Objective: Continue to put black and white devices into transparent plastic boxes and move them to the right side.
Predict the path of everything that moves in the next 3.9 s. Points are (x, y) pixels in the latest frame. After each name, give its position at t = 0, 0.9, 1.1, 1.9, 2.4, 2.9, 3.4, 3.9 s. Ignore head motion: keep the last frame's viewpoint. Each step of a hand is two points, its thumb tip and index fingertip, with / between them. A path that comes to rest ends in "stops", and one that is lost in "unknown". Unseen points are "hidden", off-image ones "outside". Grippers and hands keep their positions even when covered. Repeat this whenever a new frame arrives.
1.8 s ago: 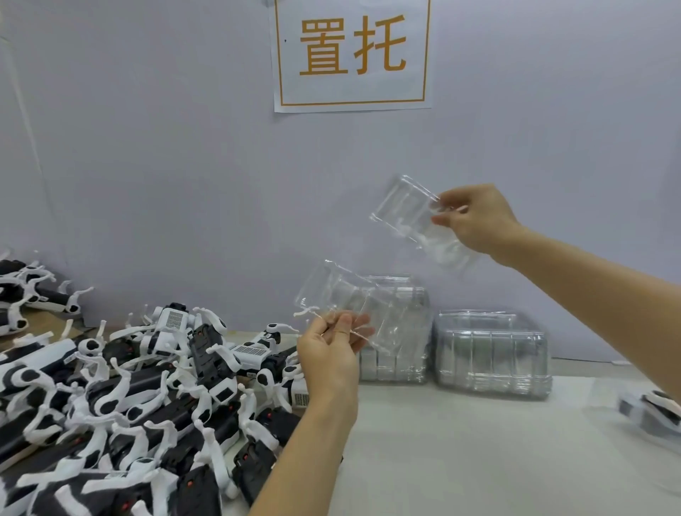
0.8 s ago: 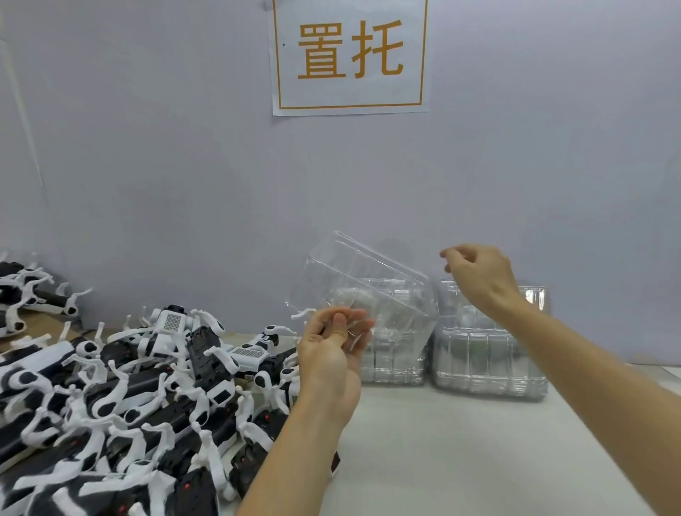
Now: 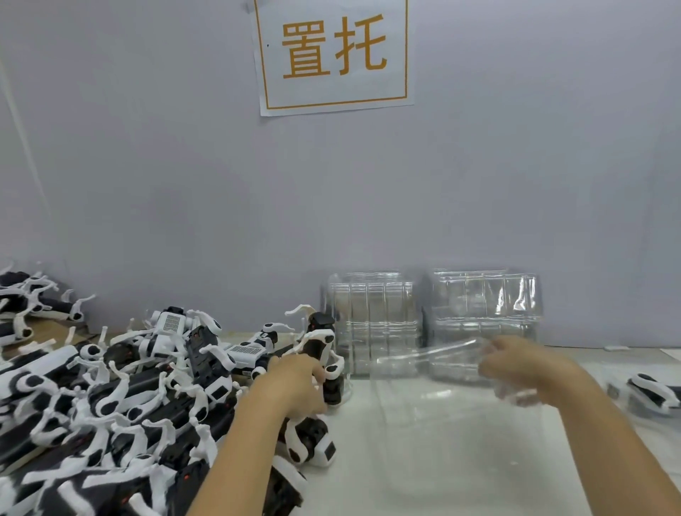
transparent plastic box: (452, 399) (420, 438) (420, 438) (425, 440) (425, 443) (419, 436) stops
black and white robot dog device: (306, 426) (348, 323) (362, 292) (430, 341) (417, 405) (415, 395) (417, 398) (416, 404)
left hand: (322, 399)/(329, 373) (317, 289)/(318, 289) (326, 281)/(329, 278) (361, 397)/(381, 374) (356, 387)/(379, 375) (379, 371)/(388, 388) (375, 374)/(378, 380) (373, 388)/(375, 387)
right hand: (486, 367)/(480, 362) (361, 352)/(354, 304) (344, 320)/(352, 287) (422, 348)/(421, 338) (402, 418)/(399, 382) (404, 407)/(394, 370) (408, 416)/(399, 379) (404, 416)/(399, 385)

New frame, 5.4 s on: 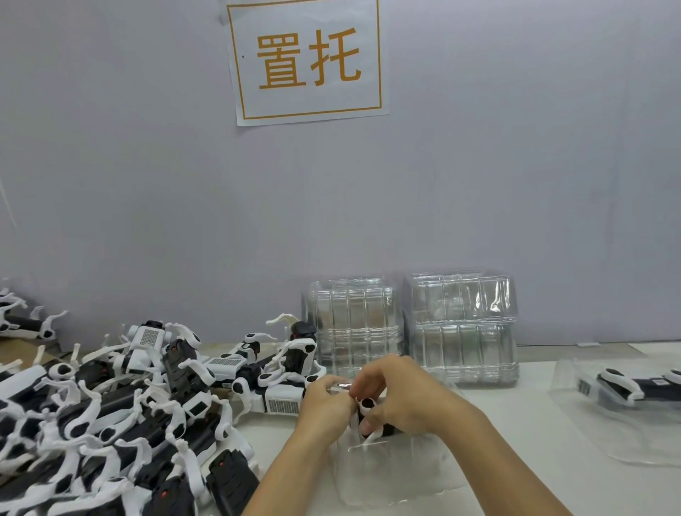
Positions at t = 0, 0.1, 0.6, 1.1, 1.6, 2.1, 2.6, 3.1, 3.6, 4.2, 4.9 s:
transparent plastic box: (399, 447) (401, 448) (407, 439) (407, 442) (407, 442) (406, 442) (405, 442) (403, 438) (406, 373) (385, 345) (311, 305)
black and white robot dog device: (394, 417) (396, 417) (399, 415) (402, 414) (401, 412) (398, 416) (399, 415) (396, 414) (399, 370) (376, 335) (325, 299)
left hand: (348, 407)/(358, 388) (349, 405)/(358, 388) (345, 391)/(357, 373) (417, 414)/(404, 392) (409, 407)/(402, 390) (357, 370)/(375, 363) (358, 381)/(373, 372) (428, 453)/(408, 398) (428, 419)/(412, 358) (401, 403)/(390, 346) (287, 307)/(332, 307)
right hand: (358, 433)/(348, 401) (359, 423)/(351, 399) (418, 403)/(417, 385) (415, 403)/(419, 390) (419, 407)/(433, 398) (371, 409)/(370, 400) (385, 395)/(377, 389) (420, 363)/(407, 361) (446, 314)/(436, 305) (434, 307)/(425, 293) (376, 315)/(381, 297)

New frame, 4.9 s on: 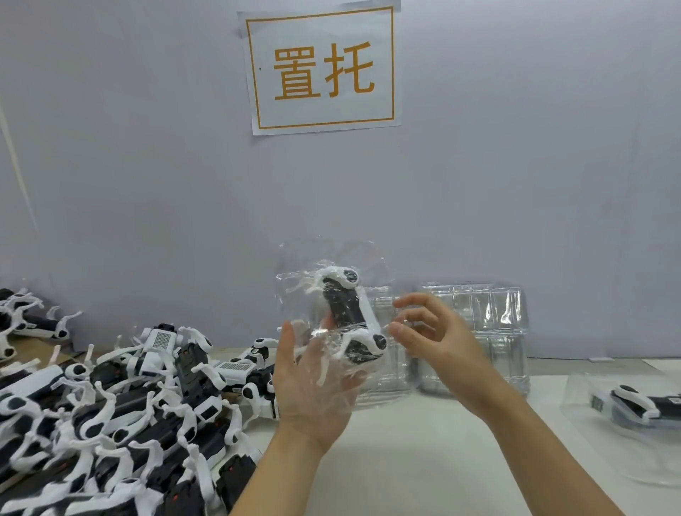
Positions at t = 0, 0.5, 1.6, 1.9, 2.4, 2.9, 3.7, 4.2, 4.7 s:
transparent plastic box: (335, 319) (373, 349) (418, 447) (448, 441) (620, 419) stops
transparent plastic box: (473, 307) (473, 307) (473, 307) (473, 307) (473, 307) (473, 307) (470, 309) (464, 267) (330, 280)
black and white robot dog device: (349, 314) (376, 341) (408, 421) (441, 414) (617, 403) stops
left hand: (301, 315)/(343, 316) (371, 330)/(382, 332) (355, 380)/(366, 381) (348, 387)/(364, 387) (316, 360)/(331, 352) (309, 368)/(306, 350) (309, 367)/(308, 350) (315, 364)/(314, 346) (338, 301)/(332, 300)
right hand: (387, 325)/(393, 307) (460, 296)/(448, 289) (370, 404)/(360, 390) (410, 403)/(389, 399) (349, 393)/(343, 362) (434, 387)/(420, 375) (430, 310)/(440, 278) (443, 266)/(434, 257) (341, 288)/(336, 273)

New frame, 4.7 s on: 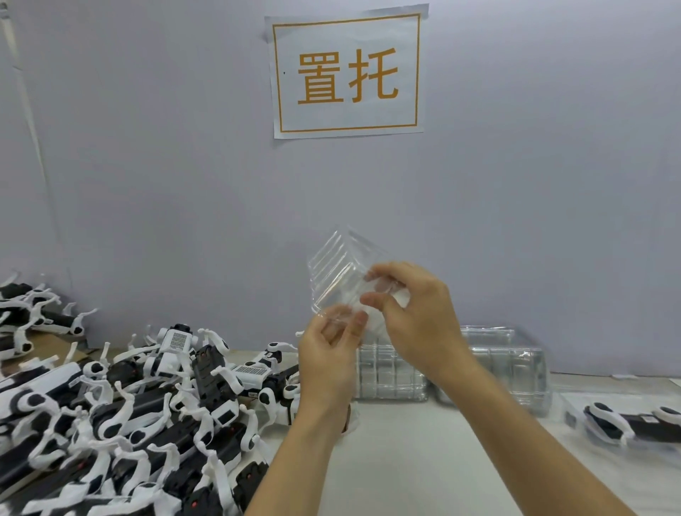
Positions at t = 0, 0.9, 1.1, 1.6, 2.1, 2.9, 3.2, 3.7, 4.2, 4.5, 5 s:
transparent plastic box: (362, 287) (420, 295) (518, 278) (509, 315) (491, 343) (437, 451) (442, 471) stops
transparent plastic box: (353, 293) (364, 299) (324, 287) (378, 283) (380, 304) stops
black and white robot dog device: (332, 366) (332, 366) (332, 366) (332, 366) (332, 366) (332, 366) (332, 366) (332, 366) (344, 372) (338, 318) (437, 331)
left hand: (364, 309)/(356, 307) (363, 320)/(370, 321) (308, 306)/(313, 301) (356, 300)/(369, 306) (348, 310)/(358, 323) (347, 356)/(348, 350) (394, 424)/(393, 397) (402, 422)/(395, 381) (339, 367)/(341, 376) (329, 325)/(341, 327) (438, 372)/(446, 365)
right hand: (367, 295)/(363, 280) (433, 278)/(437, 264) (529, 252)/(531, 248) (513, 270)/(504, 262) (470, 298)/(460, 293) (430, 422)/(431, 391) (487, 413)/(449, 367) (487, 463)/(494, 448) (426, 401)/(424, 383) (402, 355)/(388, 344) (434, 327)/(417, 338)

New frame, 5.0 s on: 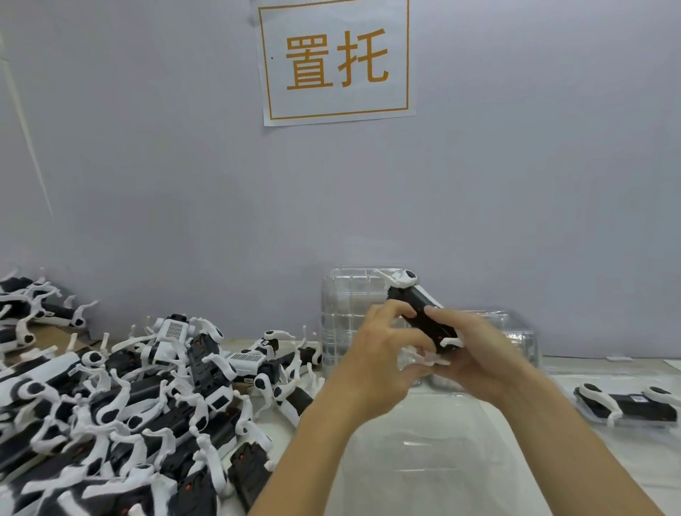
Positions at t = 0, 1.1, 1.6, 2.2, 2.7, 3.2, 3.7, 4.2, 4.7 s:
transparent plastic box: (424, 452) (424, 448) (422, 446) (436, 446) (447, 437) (438, 442) stops
black and white robot dog device: (422, 314) (425, 368) (420, 406) (424, 410) (437, 399) (426, 403) (426, 404) (421, 413) (421, 419)
left hand: (425, 355)/(434, 348) (356, 373)/(377, 360) (352, 366)/(374, 357) (380, 376)/(390, 378) (395, 373)/(392, 363) (383, 379)/(389, 378) (381, 385)/(390, 383) (372, 408)/(387, 379) (374, 404)/(385, 376)
right hand: (422, 312)/(407, 323) (428, 379)/(421, 364) (419, 421)/(414, 401) (427, 424)/(410, 410) (437, 412)/(415, 397) (423, 415)/(405, 394) (425, 416)/(405, 401) (415, 423)/(400, 401) (393, 402)/(387, 390)

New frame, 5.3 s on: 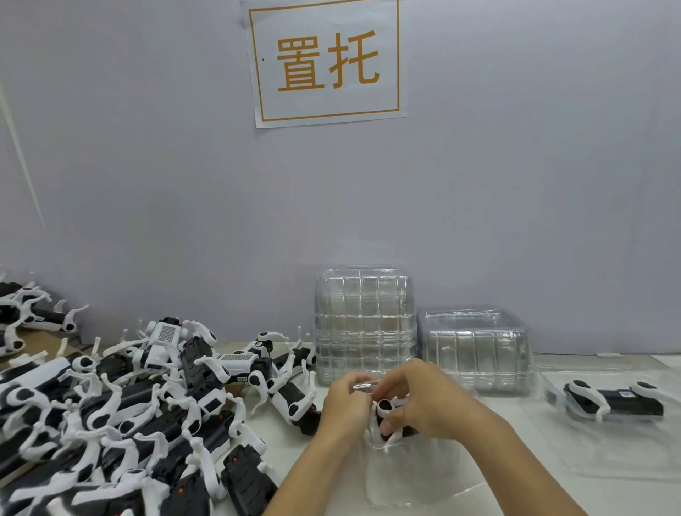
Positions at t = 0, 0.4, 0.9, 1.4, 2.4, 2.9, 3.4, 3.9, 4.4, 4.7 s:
left hand: (366, 400)/(382, 383) (373, 395)/(381, 378) (401, 396)/(383, 379) (400, 388)/(380, 373) (354, 383)/(379, 381) (358, 388)/(381, 387) (357, 387)/(379, 386) (358, 388)/(379, 387) (358, 380)/(376, 379) (431, 392)/(424, 365)
right hand: (378, 433)/(368, 401) (419, 392)/(411, 371) (438, 384)/(441, 378) (432, 392)/(433, 374) (365, 408)/(352, 388) (388, 398)/(372, 390) (430, 392)/(434, 394) (370, 404)/(365, 402) (385, 364)/(378, 370) (443, 369)/(435, 359)

